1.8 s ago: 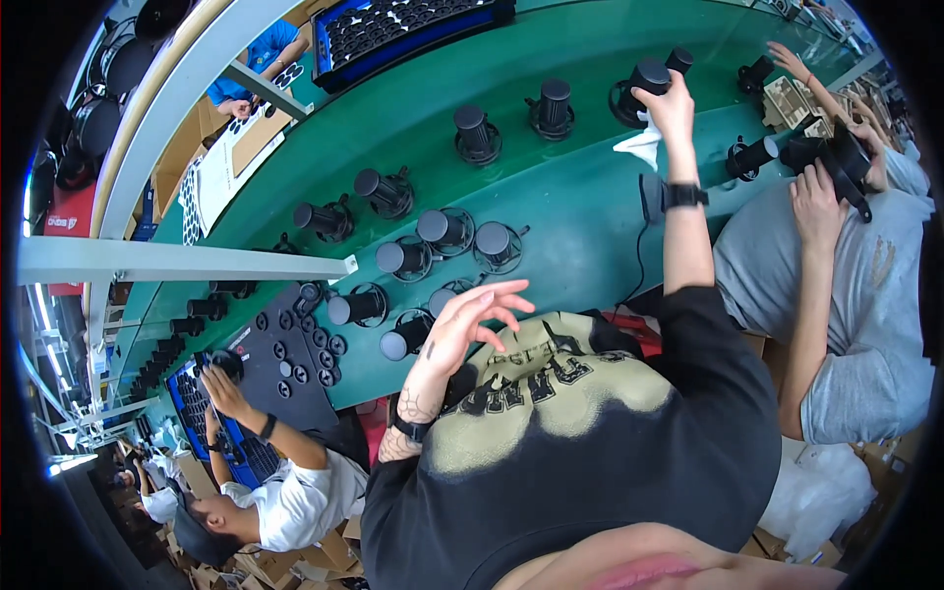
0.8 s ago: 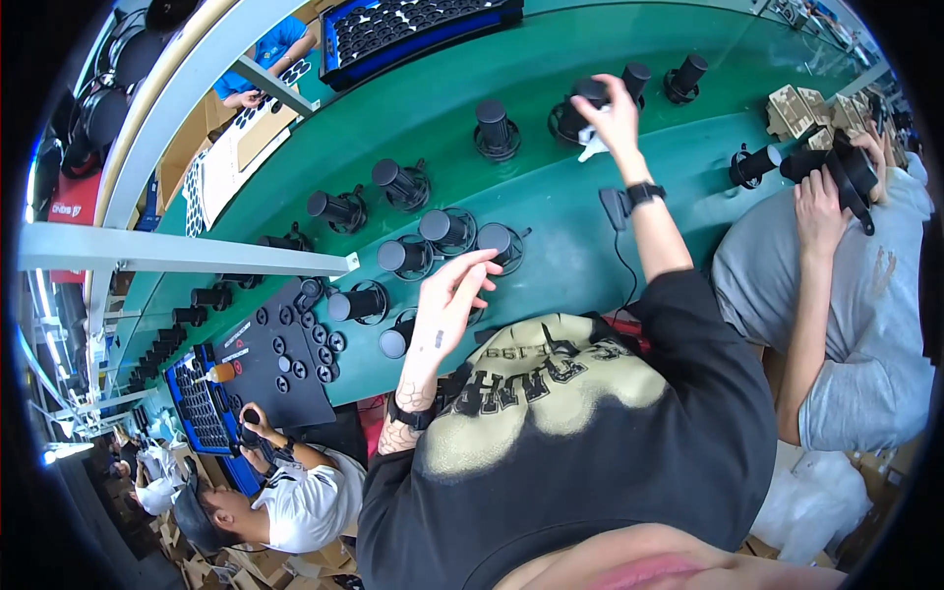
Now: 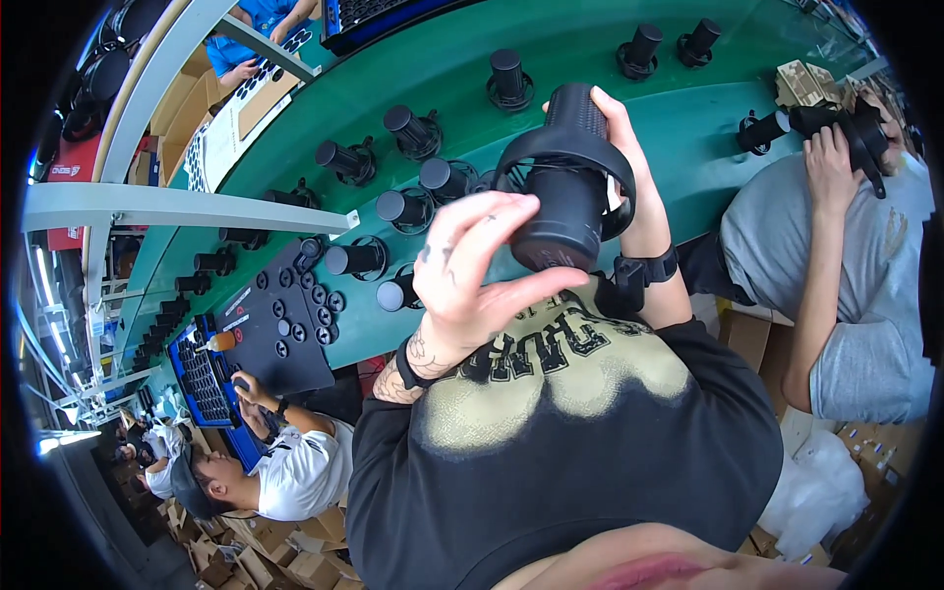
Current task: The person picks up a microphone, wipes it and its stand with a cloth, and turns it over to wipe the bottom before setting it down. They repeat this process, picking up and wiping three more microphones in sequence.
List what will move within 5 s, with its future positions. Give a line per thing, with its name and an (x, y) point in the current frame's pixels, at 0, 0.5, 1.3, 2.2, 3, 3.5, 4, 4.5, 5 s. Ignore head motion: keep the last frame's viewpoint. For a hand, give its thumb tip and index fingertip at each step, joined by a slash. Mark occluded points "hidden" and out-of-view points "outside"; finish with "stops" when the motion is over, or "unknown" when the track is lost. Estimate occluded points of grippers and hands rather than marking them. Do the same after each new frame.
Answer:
white wiping cloth: (614, 195) (584, 252) (636, 167) (570, 105) hidden hidden (605, 161) (589, 142) (571, 123)
black microphone with ring mount: (566, 180) (527, 211) (574, 155) (613, 51) stops
black microphone with ring mount: (509, 81) (509, 81) (509, 81) (545, 76) (560, 190) (570, 183) (542, 179) (537, 185) (407, 147)
left hand: (571, 267)/(528, 192) (474, 206)/(479, 170) (503, 206)/(525, 191) (468, 219)/(484, 216) (486, 220)/(582, 265) (489, 263)/(565, 273) (496, 263)/(511, 244) (521, 292)/(502, 242) (437, 322)/(380, 179)
right hand: (598, 90)/(562, 108) (543, 141)/(512, 169) (576, 163)/(608, 91) (544, 76)/(543, 47) (569, 113)/(539, 134) (617, 86)/(549, 77) (610, 91)/(546, 57) (615, 70)/(534, 33) (597, 18)/(541, 6)

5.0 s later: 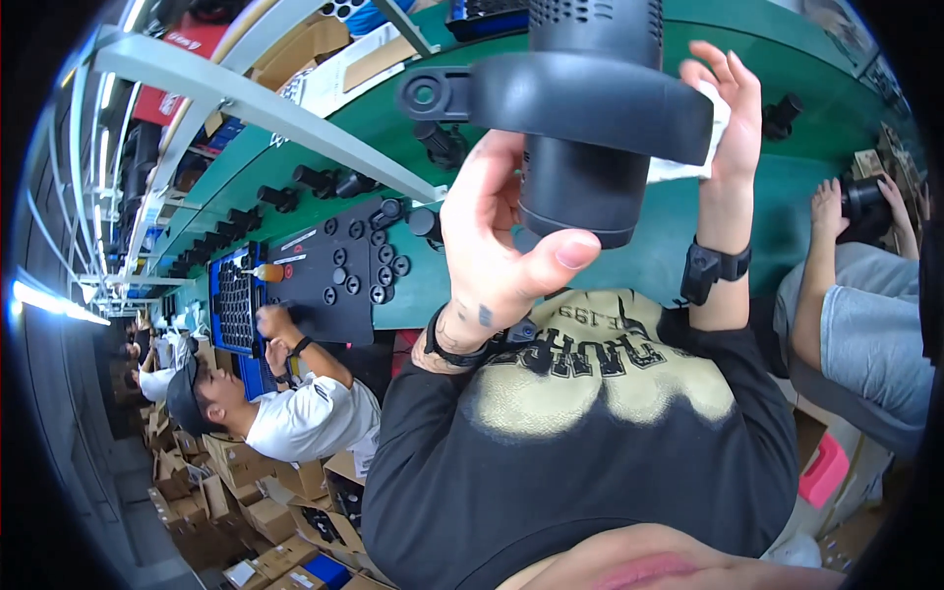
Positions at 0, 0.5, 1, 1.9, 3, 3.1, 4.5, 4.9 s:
white wiping cloth: (693, 145) (664, 220) (630, 248) (564, 197) (562, 302) (565, 305) (502, 268) (499, 275)
black microphone with ring mount: (590, 103) (485, 95) (468, 154) (469, 178) (478, 237) (480, 239) (462, 289) (461, 298)
left hand: (606, 245)/(550, 126) (462, 322)/(511, 145) (427, 317)/(517, 200) (443, 268)/(505, 235) (448, 281)/(420, 278) (447, 281)/(419, 279) (448, 283)/(427, 285) (444, 286)/(420, 283)
right hand: (730, 61)/(686, 38) (749, 143)/(698, 105) (672, 157)/(610, 112) (490, 92)/(460, 121) (443, 157)/(433, 206) (445, 158)/(435, 205) (408, 204)/(407, 235) (399, 222)/(396, 237)

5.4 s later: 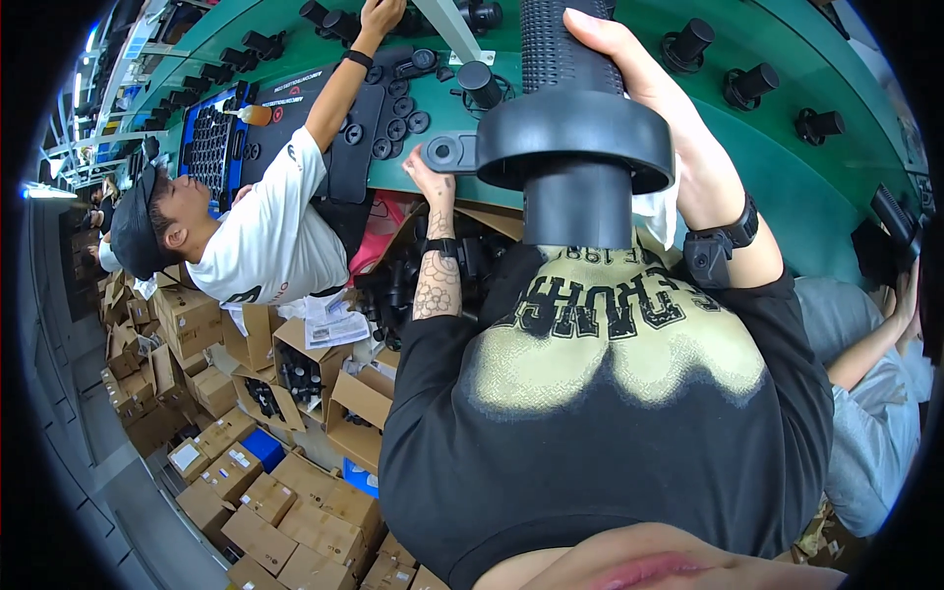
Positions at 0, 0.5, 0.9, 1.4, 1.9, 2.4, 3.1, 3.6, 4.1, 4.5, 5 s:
white wiping cloth: (658, 206) (658, 196) (669, 181) (667, 156) (734, 204) hidden (882, 188) (832, 182) (837, 193) (797, 229) hidden
black microphone with ring mount: (575, 125) (586, 108) (600, 107) (613, 89) (713, 122) hidden hidden hidden hidden hidden hidden
black microphone with ring mount: (819, 125) (819, 125) (819, 125) (819, 125) (819, 125) (819, 125) (819, 125) (819, 125) hidden (790, 179) (761, 165)
left hand: (444, 150)/(418, 143) (460, 154)/(433, 136) (444, 158)/(415, 145) (479, 153)/(460, 130) (624, 197)/(660, 172) (607, 150)/(637, 123) (605, 117)/(628, 93) (606, 91)/(618, 74) (655, 101)/(667, 91) (764, 155)/(756, 186) (741, 169)/(755, 225)
right hand: (592, 28)/(536, 51) (595, 18)/(567, 46) (615, 11)/(587, 35) (629, 20)/(608, 36) (732, 94)/(729, 81) unknown

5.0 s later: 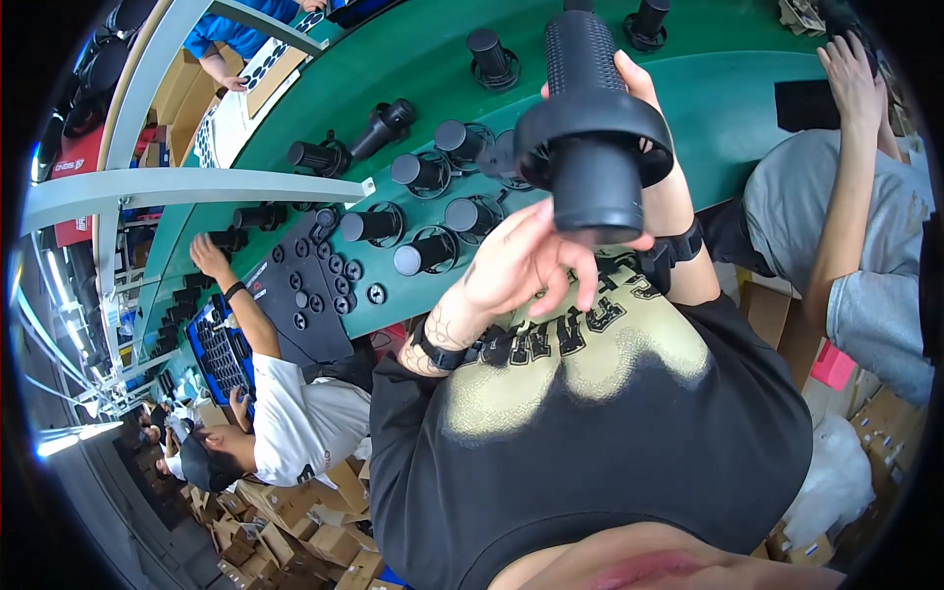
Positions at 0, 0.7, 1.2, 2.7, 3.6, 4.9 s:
white wiping cloth: hidden hidden (728, 58) hidden hidden (570, 92)
black microphone with ring mount: (590, 130) (601, 139) outside (711, 20) (711, 20) hidden
black microphone with ring mount: (556, 43) (556, 43) (556, 43) (608, 124) (593, 135) (526, 129)
left hand: (541, 178)/(618, 201) (552, 197)/(636, 219) (499, 226)/(508, 197) (559, 180)/(616, 196) (553, 286)/(584, 217) (525, 305)/(489, 258)
right hand: (609, 58)/(560, 66) (629, 48)/(596, 28) outside (616, 38)/(597, 50) outside (510, 13)/outside

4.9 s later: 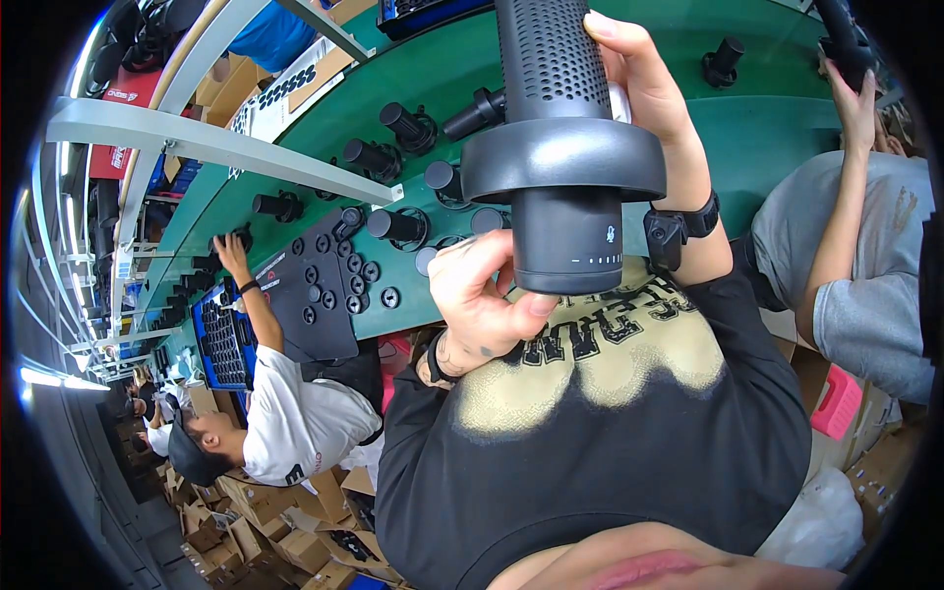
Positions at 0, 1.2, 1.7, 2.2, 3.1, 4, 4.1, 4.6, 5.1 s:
white wiping cloth: (618, 103) hidden hidden outside (655, 132) hidden hidden hidden hidden
black microphone with ring mount: (643, 42) (643, 42) (643, 42) (643, 42) (607, 125) (596, 183) (592, 186) (592, 186) (576, 183)
left hand: (563, 290)/(530, 248) (462, 209)/(484, 194) (463, 209)/(484, 196) unknown

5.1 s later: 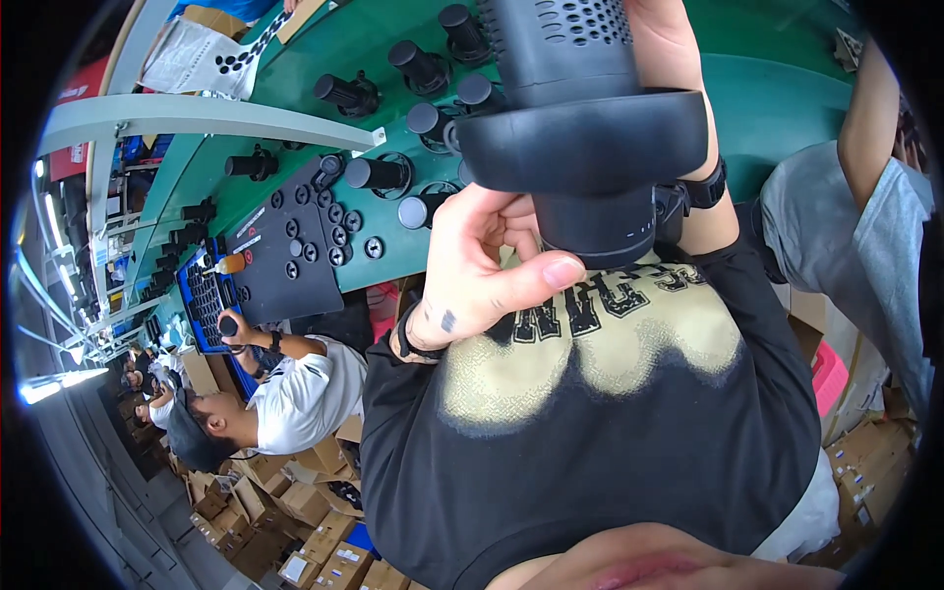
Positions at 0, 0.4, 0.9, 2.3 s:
white wiping cloth: hidden hidden (565, 33) outside
black microphone with ring mount: (583, 130) (532, 94) (492, 54) (512, 69)
left hand: (572, 275)/(568, 168) (550, 284)/(519, 154) (409, 176)/(585, 111) (421, 141)/(596, 90)

